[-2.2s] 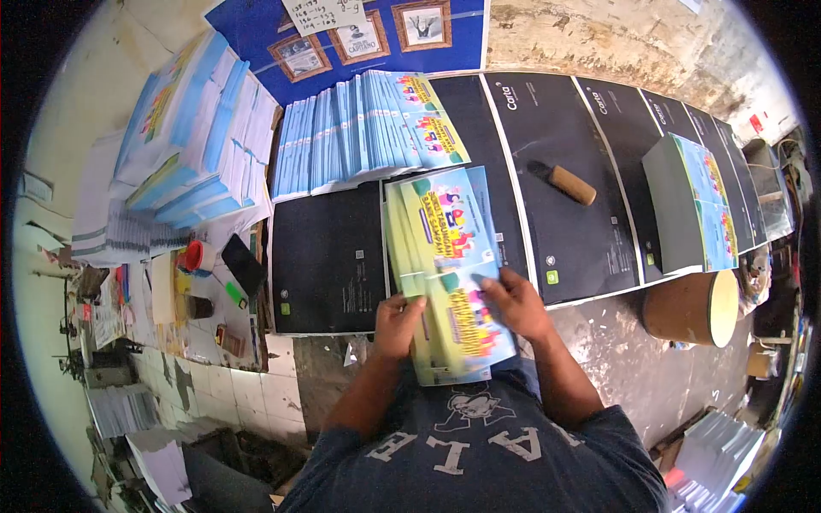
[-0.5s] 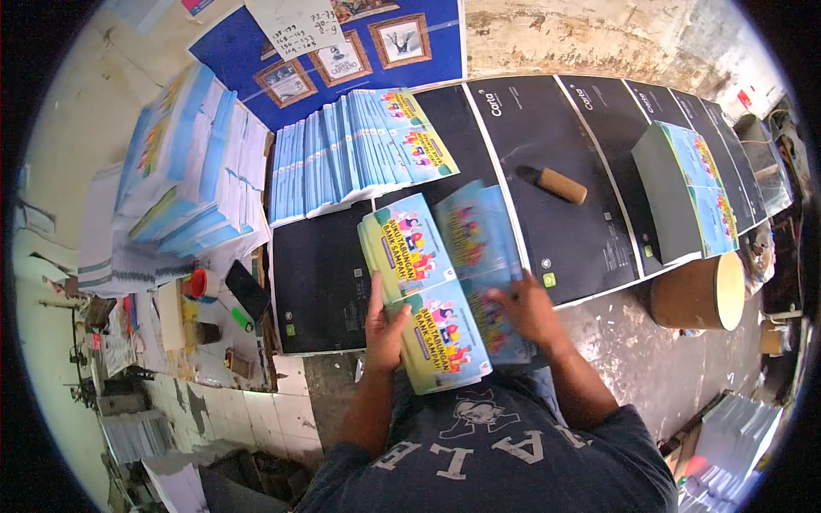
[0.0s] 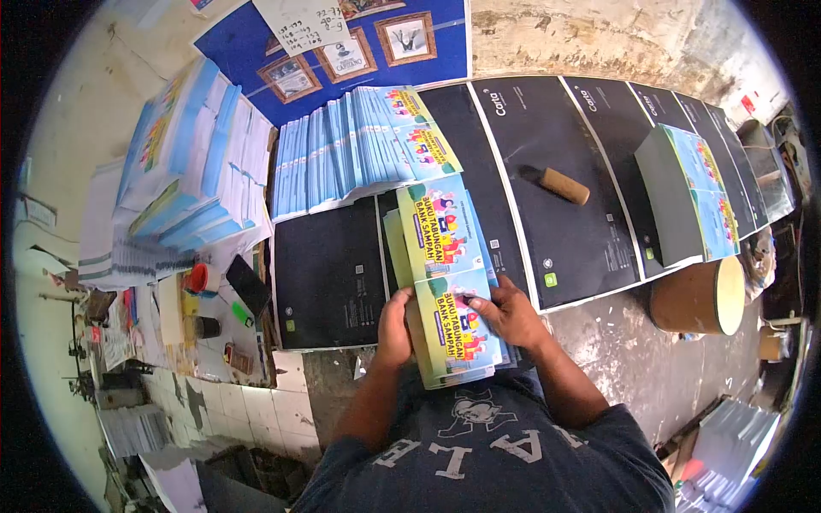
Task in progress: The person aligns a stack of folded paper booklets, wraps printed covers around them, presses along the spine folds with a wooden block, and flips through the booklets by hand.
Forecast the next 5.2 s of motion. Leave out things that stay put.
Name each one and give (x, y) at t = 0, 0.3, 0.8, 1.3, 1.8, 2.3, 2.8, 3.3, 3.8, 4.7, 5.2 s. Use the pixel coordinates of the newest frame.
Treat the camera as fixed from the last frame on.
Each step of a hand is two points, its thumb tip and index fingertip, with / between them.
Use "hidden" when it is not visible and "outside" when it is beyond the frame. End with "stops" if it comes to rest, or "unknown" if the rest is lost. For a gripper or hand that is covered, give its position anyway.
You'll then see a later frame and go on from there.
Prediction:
bundle of folded colorful booklet covers: (444, 285) (445, 282) (433, 285) (425, 287) (417, 294) (437, 288) (436, 287) (437, 290) (446, 291) (407, 291) (458, 280)
fanned pile of folded booklet covers: hidden hidden hidden hidden (483, 271) (482, 277) (480, 268) (483, 275) (486, 276) (473, 277) (501, 267)
left hand: (412, 296)/(426, 283) (433, 300)/(437, 298) (420, 304)/(423, 299) (405, 300)/(413, 303) (407, 301)/(411, 287) (426, 303)/(400, 269) (395, 294)/(388, 269) (408, 295)/(400, 269) (427, 296)/(436, 297) (391, 297)/(391, 275) (419, 282)/(417, 265)
right hand: (470, 305)/(476, 296) (475, 298)/(479, 292) (484, 293)/(481, 301) (482, 300)/(491, 306) (498, 294)/(501, 300) (464, 311)/(470, 298) (475, 308)/(468, 300) (479, 298)/(475, 296) (474, 301)/(477, 293) (494, 291)/(509, 258) (495, 285)/(488, 283)

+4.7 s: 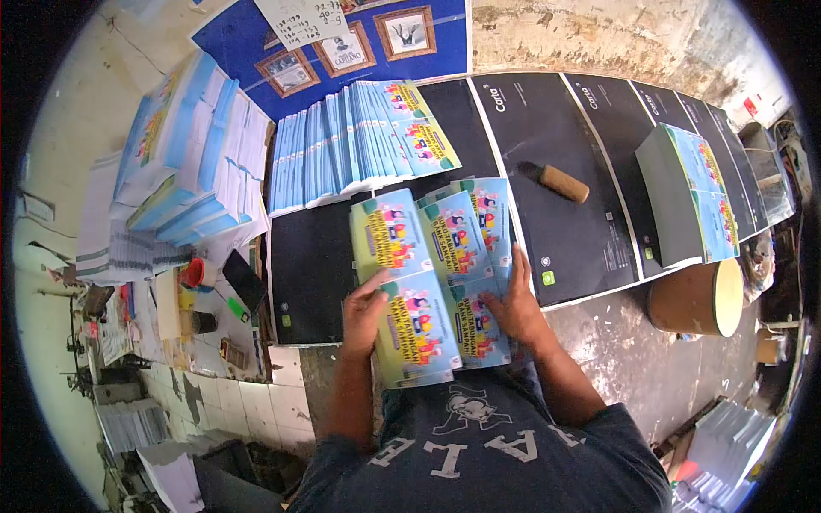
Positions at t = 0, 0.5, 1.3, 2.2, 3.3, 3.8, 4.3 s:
bundle of folded colorful booklet covers: (403, 287) (454, 277) (463, 282) (440, 290) (388, 287) (424, 277) (406, 295)
fanned pile of folded booklet covers: (470, 274) (498, 264) (501, 271) (483, 279) (472, 278) stops
left hand: (387, 294)/(386, 271) (414, 279)/(413, 261) (434, 287)/(451, 291) (411, 293)/(419, 297) (370, 291)/(383, 292) (405, 291)/(410, 295) (390, 298)/(387, 269)
right hand: (491, 289)/(506, 255) (491, 283)/(485, 281) (493, 286)/(485, 288) (495, 288)/(490, 294) (493, 294)/(496, 287) (483, 298)/(486, 283) (483, 298)/(493, 264)

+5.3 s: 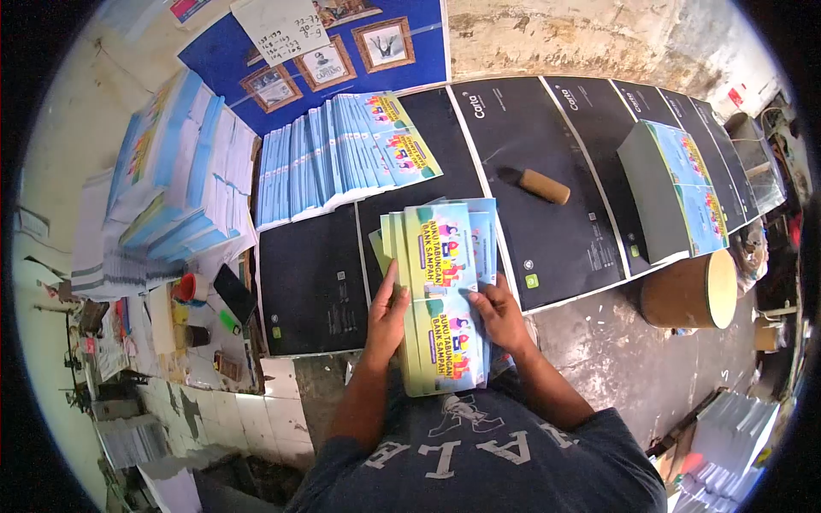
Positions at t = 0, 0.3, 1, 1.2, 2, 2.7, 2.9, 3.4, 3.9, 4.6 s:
bundle of folded colorful booklet covers: (436, 298) (372, 301) (441, 296) (439, 296) (419, 297) (374, 301) (407, 300) (381, 304) (372, 304) (373, 301)
fanned pile of folded booklet covers: (480, 282) (451, 292) (479, 285) (480, 285) (477, 288) (450, 292) (463, 293) (452, 296) (443, 297) (444, 296)
left hand: (408, 292)/(395, 263) (341, 292)/(333, 263) (405, 291)/(423, 285) (427, 301)/(427, 297) (399, 297)/(406, 298) (355, 301)/(363, 295) (395, 302)/(400, 298) (369, 301)/(377, 303) (357, 304)/(364, 293) (349, 298)/(336, 270)
right hand: (469, 297)/(471, 300) (475, 302)/(479, 277) (467, 299)/(470, 301) (463, 303)/(465, 290) (458, 310)/(468, 288) (467, 320)/(458, 296) (456, 314)/(458, 304) (461, 308)/(468, 299) (453, 314)/(466, 289) (470, 303)/(470, 292)

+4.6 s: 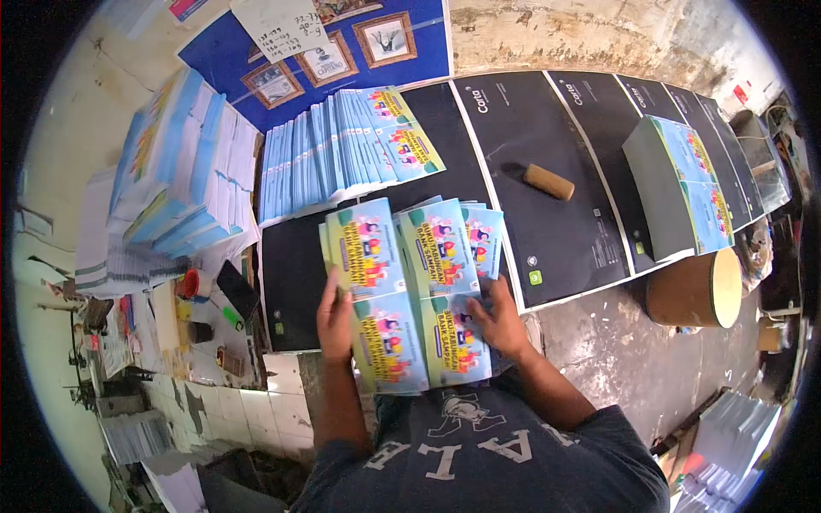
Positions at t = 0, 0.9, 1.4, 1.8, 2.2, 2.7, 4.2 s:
bundle of folded colorful booklet covers: (375, 298) (430, 293) (386, 291) (364, 295) (385, 297) (384, 294) (420, 291)
fanned pile of folded booklet covers: (446, 292) (474, 287) (453, 290) (443, 290) (454, 285) (451, 287) (477, 280)
left hand: (350, 295)/(337, 266) (400, 289)/(392, 263) (356, 291)/(356, 269) (331, 295)/(333, 275) (348, 294)/(350, 272) (354, 288)/(355, 268) (383, 290)/(377, 265)
right hand: (472, 300)/(473, 288) (460, 305)/(462, 291) (457, 306)/(465, 289) (462, 303)/(466, 292) (459, 311)/(464, 275) (466, 296)/(469, 294) (455, 299)/(460, 297)

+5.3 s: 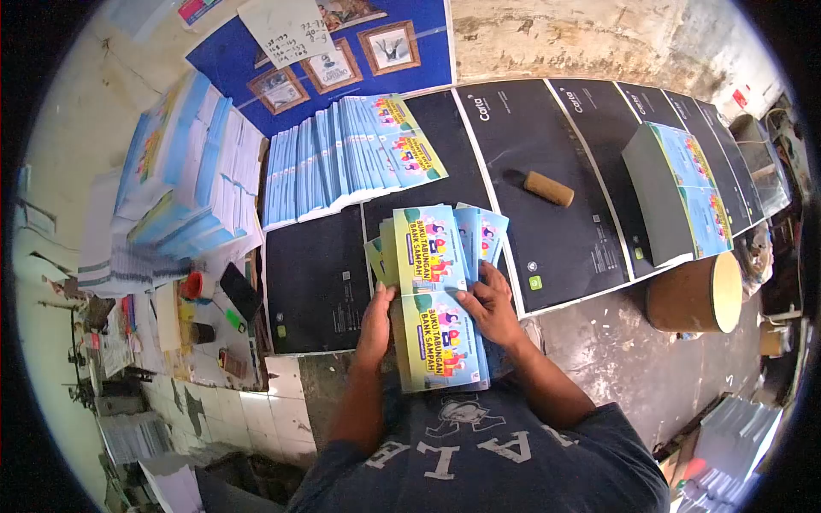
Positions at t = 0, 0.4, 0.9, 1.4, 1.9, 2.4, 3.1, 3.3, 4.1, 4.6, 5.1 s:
bundle of folded colorful booklet covers: (434, 295) (394, 296) (376, 293) (427, 293) (359, 290) (424, 294) (346, 304) (412, 291) (427, 299) (403, 295) (379, 295)
fanned pile of folded booklet covers: (477, 285) (449, 289) (448, 288) (472, 289) (442, 296) (470, 290) (440, 294) (467, 288) (471, 291) (460, 290) (445, 296)
left hand: (396, 287)/(410, 283) (380, 298)/(387, 303) (375, 289)/(381, 288) (420, 301)/(392, 261) (333, 293)/(328, 267) (392, 292)/(400, 282) (322, 305)/(343, 300) (396, 300)/(400, 295) (417, 307)/(419, 302) (396, 302)/(397, 297) (363, 291)/(368, 281)
right hand: (459, 298)/(468, 300) (451, 304)/(466, 288) (449, 308)/(466, 289) (460, 302)/(463, 293) (453, 313)/(455, 290) (452, 306)/(460, 300) (458, 309)/(461, 278) (456, 308)/(457, 290) stops

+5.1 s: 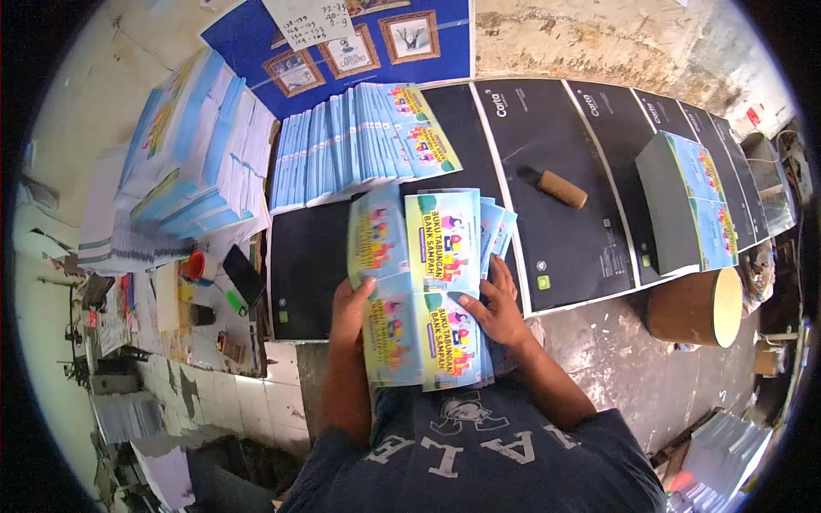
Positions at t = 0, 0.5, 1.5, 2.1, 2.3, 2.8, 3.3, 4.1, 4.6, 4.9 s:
bundle of folded colorful booklet covers: (387, 285) (371, 282) (432, 286) (429, 288) (370, 284) (435, 286) (435, 292) (432, 285) stops
fanned pile of folded booklet covers: (454, 290) (450, 291) (477, 286) (478, 288) (448, 286) (479, 287) stops
left hand: (371, 280)/(377, 270) (352, 278)/(359, 273) (416, 290)/(403, 257) (411, 292)/(416, 292) (348, 285)/(357, 286) (408, 290)/(413, 290) (424, 292)/(424, 291) (417, 288)/(417, 275) (411, 285)/(415, 280) (402, 276)/(427, 277)

